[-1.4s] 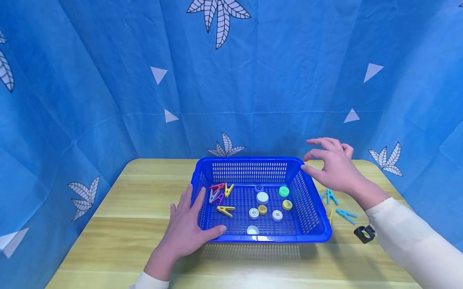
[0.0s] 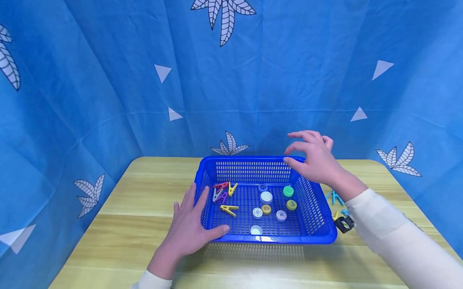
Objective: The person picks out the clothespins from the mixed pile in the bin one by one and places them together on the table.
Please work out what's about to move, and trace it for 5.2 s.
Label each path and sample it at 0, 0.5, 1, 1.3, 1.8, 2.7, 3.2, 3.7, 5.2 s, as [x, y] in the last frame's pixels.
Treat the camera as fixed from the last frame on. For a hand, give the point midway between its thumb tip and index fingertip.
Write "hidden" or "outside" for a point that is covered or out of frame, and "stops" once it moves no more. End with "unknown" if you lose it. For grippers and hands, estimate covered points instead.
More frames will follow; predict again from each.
right hand: [286, 158] [281, 158] [273, 160] [268, 161] [261, 164] [249, 172] [243, 177] [241, 183] [236, 200]

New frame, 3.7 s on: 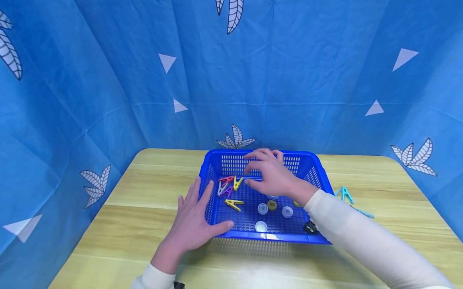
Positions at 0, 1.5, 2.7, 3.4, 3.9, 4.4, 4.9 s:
yellow clothespin: [234, 204] [234, 204] [233, 203] [231, 199] [230, 192] [230, 190] [234, 183]
right hand: [246, 178] [241, 195] [242, 206] [241, 199] [240, 192] [242, 189] [244, 183]

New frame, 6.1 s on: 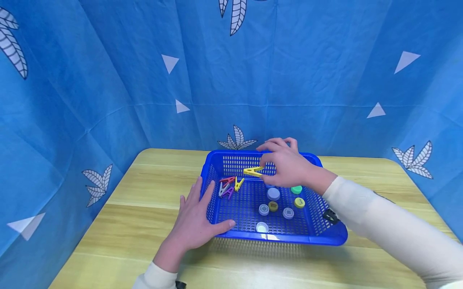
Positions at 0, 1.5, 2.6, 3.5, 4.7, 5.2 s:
yellow clothespin: [253, 172] [268, 165] [284, 164] [301, 168] [317, 171] [324, 173]
right hand: [262, 174] [277, 168] [292, 168] [308, 172] [325, 178] [332, 179]

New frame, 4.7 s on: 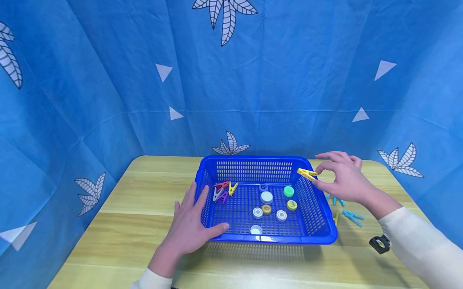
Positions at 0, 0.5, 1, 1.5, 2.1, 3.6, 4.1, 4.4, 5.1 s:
yellow clothespin: [307, 173] [314, 175] [322, 179] [329, 183] [336, 188] [348, 197] [351, 200] [353, 201] [355, 202]
right hand: [315, 179] [322, 181] [328, 185] [335, 189] [341, 195] [353, 204] [357, 206] stops

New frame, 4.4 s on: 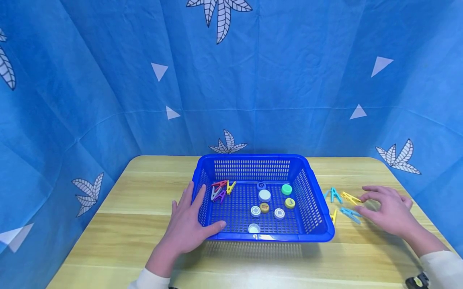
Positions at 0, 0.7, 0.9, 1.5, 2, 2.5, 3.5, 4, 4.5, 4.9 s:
right hand: [356, 204] [358, 204] [357, 204] [357, 204] [358, 205] [358, 205] [359, 194] [355, 188] [353, 183] [348, 177]

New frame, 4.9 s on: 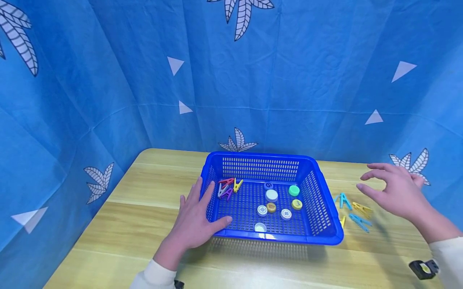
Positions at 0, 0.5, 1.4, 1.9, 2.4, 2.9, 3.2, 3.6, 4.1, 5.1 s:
right hand: [359, 182] [354, 176] [337, 166] [329, 165] [318, 163] [312, 162] [309, 161] [302, 160] [294, 160] [278, 161]

